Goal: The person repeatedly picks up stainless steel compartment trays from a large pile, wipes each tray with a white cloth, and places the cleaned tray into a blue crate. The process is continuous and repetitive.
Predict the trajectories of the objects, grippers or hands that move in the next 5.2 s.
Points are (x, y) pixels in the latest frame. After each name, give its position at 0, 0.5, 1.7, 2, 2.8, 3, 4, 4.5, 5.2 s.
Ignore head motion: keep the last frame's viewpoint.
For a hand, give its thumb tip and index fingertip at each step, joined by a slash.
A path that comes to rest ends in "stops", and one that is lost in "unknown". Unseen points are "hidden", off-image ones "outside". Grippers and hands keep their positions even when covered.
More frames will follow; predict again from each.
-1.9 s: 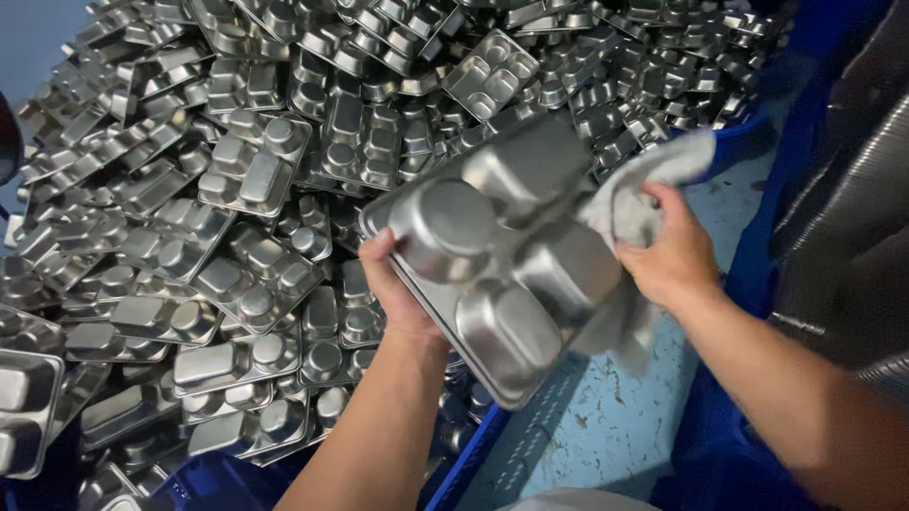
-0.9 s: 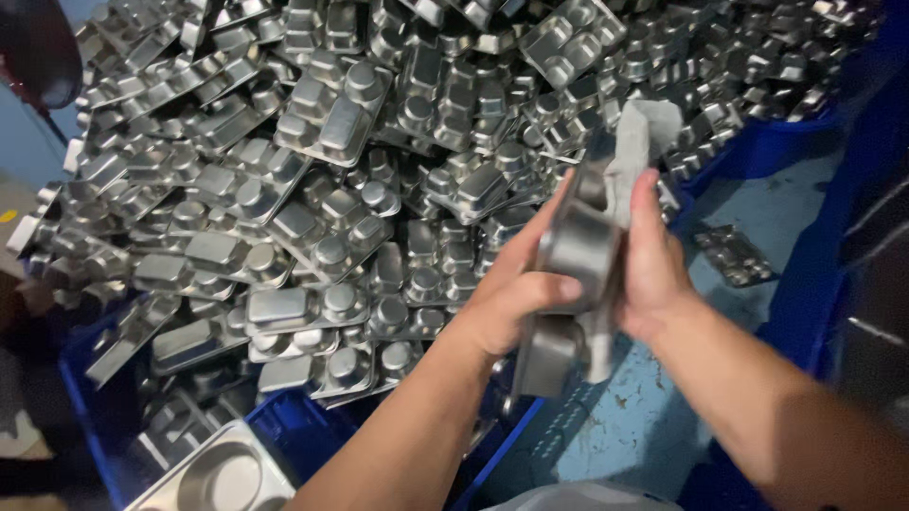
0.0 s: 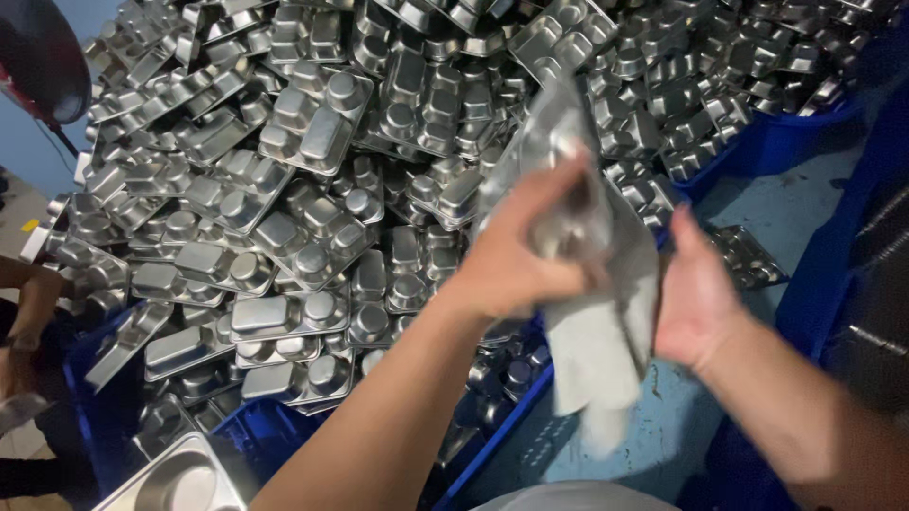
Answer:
white cloth: (604, 334) (664, 353) (668, 256) (660, 291) (661, 289) (621, 282) (380, 393) (287, 313) (423, 330)
steel compartment tray: (557, 199) (633, 248) (667, 321) (646, 315) (600, 251) (572, 252) (266, 361) (242, 434) (205, 510)
left hand: (586, 280)/(577, 158) (538, 253)/(523, 247) (599, 261)/(632, 264) (591, 266)/(601, 264) (547, 240)/(556, 225) (547, 226)/(547, 220) (168, 478)/(187, 437) (277, 494)/(277, 477) (376, 359)/(404, 362)
right hand: (664, 221)/(590, 249) (693, 276)/(673, 290) (678, 229)/(676, 199) (643, 281)/(648, 257) (647, 281)/(646, 272) (598, 318)/(590, 291) (353, 374)/(350, 363) (291, 317)/(293, 306) (453, 292)/(416, 302)

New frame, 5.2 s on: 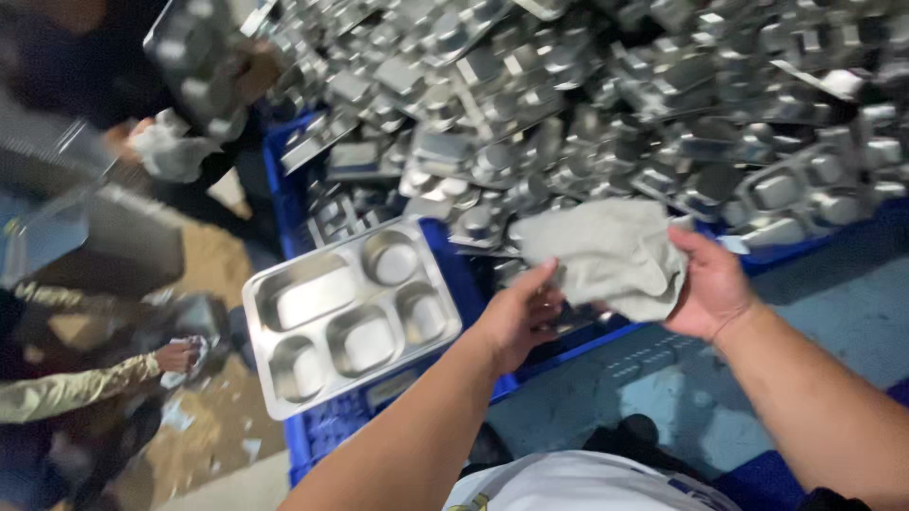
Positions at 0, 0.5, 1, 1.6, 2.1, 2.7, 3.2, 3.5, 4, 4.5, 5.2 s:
white cloth: (608, 255) (780, 313) (852, 311) (860, 241) (815, 230) (801, 254) (829, 217) (802, 215) (819, 201) (749, 243) (705, 272)
left hand: (548, 266)/(563, 278) (739, 275)/(774, 288) (810, 244)/(838, 262) (868, 205)/(875, 207) (809, 243)/(811, 225) (827, 239)/(820, 234) (787, 194)/(775, 175) (768, 212)/(768, 200) (811, 202)/(814, 172) (713, 251)/(699, 245) (624, 242)/(627, 246)
right hand: (672, 229)/(613, 223) (850, 384)/(807, 347) outside/(901, 313) outside/(872, 231) (876, 232)/(840, 257) (831, 255)/(825, 267) (880, 190)/(828, 202) (833, 214)/(804, 215) (840, 202)/(798, 212) (771, 221)/(760, 214) (734, 271)/(710, 266)

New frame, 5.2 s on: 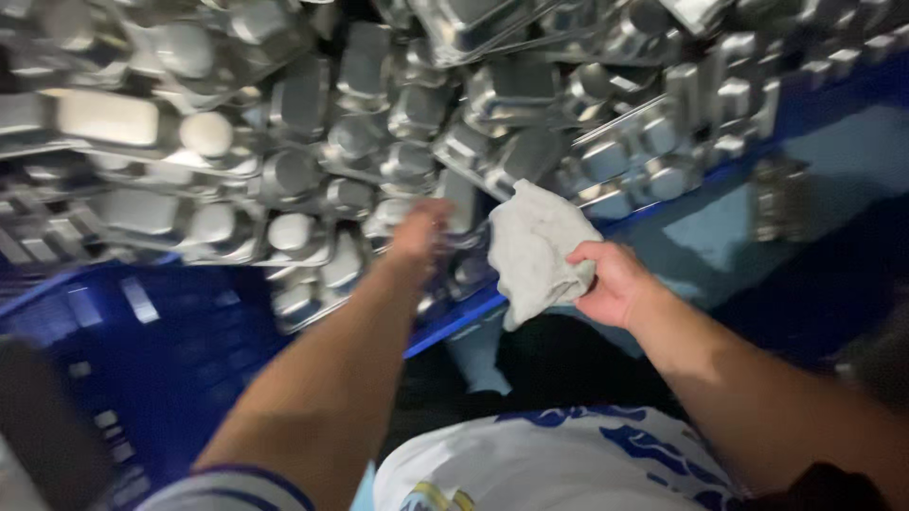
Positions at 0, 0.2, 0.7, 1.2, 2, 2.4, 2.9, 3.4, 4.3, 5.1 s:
white cloth: (540, 253) (572, 256) (591, 242) (547, 220) (605, 323) (580, 349) outside hidden outside outside
steel compartment tray: (386, 116) (386, 116) (386, 136) (414, 199) (563, 310) (539, 375) outside hidden hidden hidden
steel compartment tray: hidden hidden hidden hidden (463, 255) (429, 332) hidden hidden hidden hidden
left hand: (446, 207)/(455, 208) (364, 178)/(376, 182) (388, 186)/(380, 181) (402, 180)/(398, 158) (412, 255)/(419, 243) (584, 328)/(563, 243) outside/(768, 446) unknown
right hand: (571, 255)/(548, 241) (615, 263)/(580, 239) (635, 244)/(595, 224) (569, 222)/(543, 176) (607, 278)/(622, 238) (569, 341)/(603, 251) unknown

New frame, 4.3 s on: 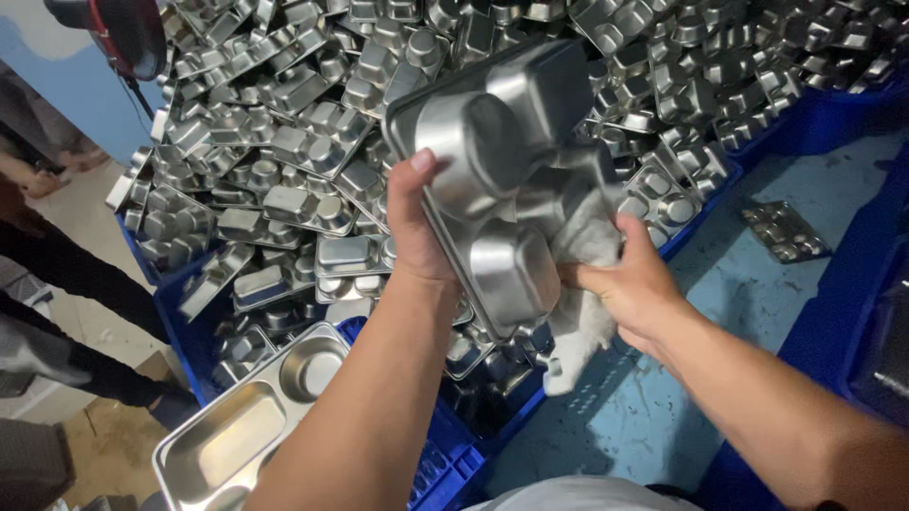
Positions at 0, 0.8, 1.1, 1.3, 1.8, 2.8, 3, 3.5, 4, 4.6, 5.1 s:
white cloth: (585, 291) (738, 194) (681, 149) (714, 207) (587, 294) (719, 347) (681, 109) (624, 196) (631, 214) (688, 168) (595, 195)
steel compartment tray: (504, 192) (623, 260) (609, 274) (612, 255) (551, 159) (577, 163) (590, 239) (616, 232) (644, 225) (583, 195) (549, 200)
left hand: (422, 158)/(482, 131) (563, 246)/(594, 215) (624, 284)/(646, 222) (564, 234)/(594, 188) (481, 120)/(503, 101) (488, 167)/(533, 161) (521, 168)/(571, 168) (511, 177)/(567, 180) (508, 182)/(554, 183) (481, 161)/(520, 154) (473, 195)/(502, 179)
right hand: (577, 272)/(605, 209) (803, 142)/(713, 149) (675, 147)/(649, 131) (704, 118)/(665, 145) (643, 214)/(606, 209) (671, 233)/(690, 238) (640, 228)/(680, 115) (648, 169)/(634, 111) (671, 162)/(639, 142) (670, 203)/(662, 155) (592, 228)/(606, 240)

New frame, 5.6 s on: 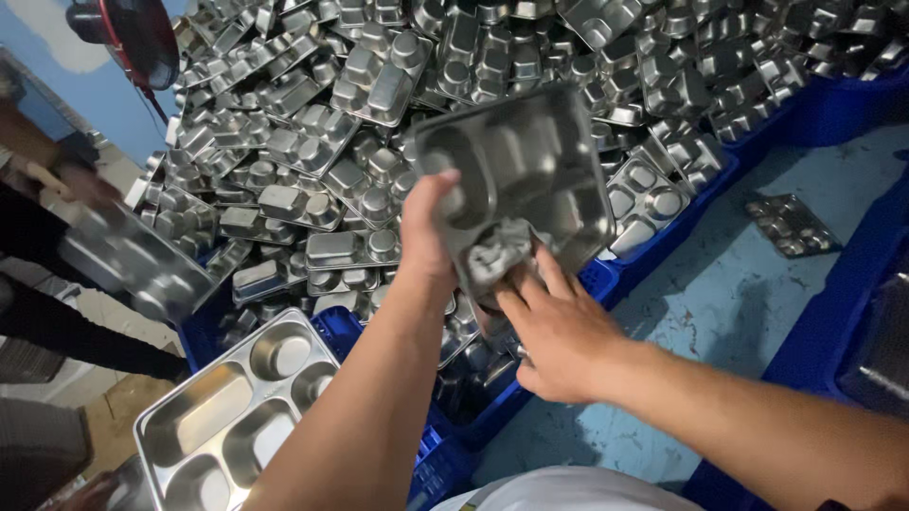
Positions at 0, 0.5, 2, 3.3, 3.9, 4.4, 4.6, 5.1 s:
white cloth: (501, 255) (513, 212) (424, 264) (581, 296) (591, 321) (544, 203) (503, 207) (528, 265)
steel compartment tray: (514, 206) (522, 140) (268, 387) stops
steel compartment tray: hidden hidden hidden (516, 310) (549, 321) (539, 244) (509, 232) (511, 257)
left hand: (446, 175)/(470, 168) (424, 156)/(459, 138) (375, 338)/(404, 351) (523, 309)/(539, 297) (562, 304)/(563, 307) (510, 191)/(547, 200) (456, 169)/(522, 174) (480, 192)/(531, 194)
right hand: (521, 350)/(504, 271) (563, 184)/(528, 182) (452, 266)/(423, 260) (602, 280)/(584, 289) (611, 291)/(590, 301) (526, 221)/(532, 195) (484, 285)/(477, 228) (531, 257)/(564, 209)

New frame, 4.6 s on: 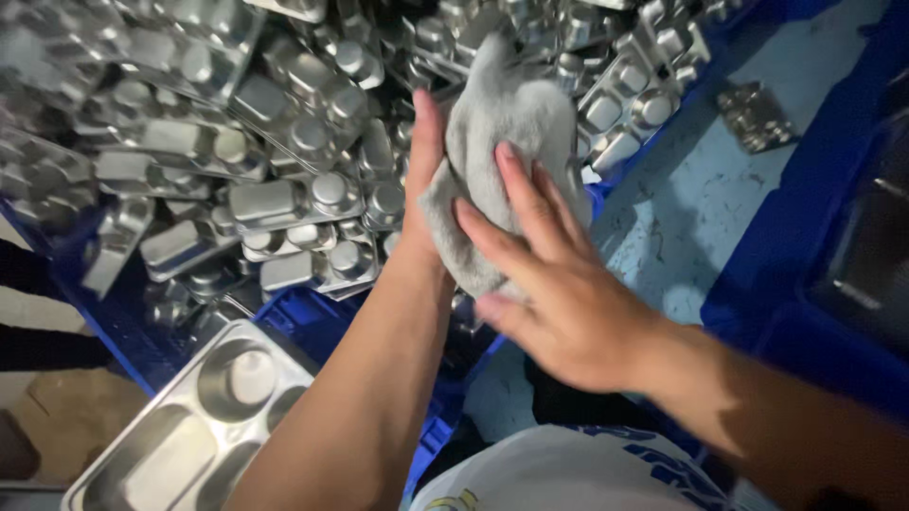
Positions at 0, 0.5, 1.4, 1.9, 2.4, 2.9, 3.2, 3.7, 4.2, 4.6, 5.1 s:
white cloth: (504, 163) (566, 270) (797, 227) (735, 303) (876, 252) outside outside outside (768, 327) outside outside
steel compartment tray: (504, 192) (545, 268) (622, 276) (600, 191) (707, 304) (761, 358) (711, 364) (660, 250) (737, 229) (809, 308) (786, 227)
left hand: (413, 97)/(515, 95) (492, 166)/(569, 148) (479, 193)/(604, 133) (299, 171)/(457, 68) (440, 264)/(579, 170) (514, 328)/(634, 233) (740, 496)/(805, 273) (386, 269)/(538, 146) (706, 452)/(739, 210) outside (680, 195)/(608, 144)
right hand: (483, 288)/(465, 203) (578, 264)/(624, 170) (703, 355)/(726, 243) (727, 289)/(745, 251) (836, 200)/(874, 114) outside outside outside/(843, 146) (891, 143)/(754, 162) outside outside/(848, 227)

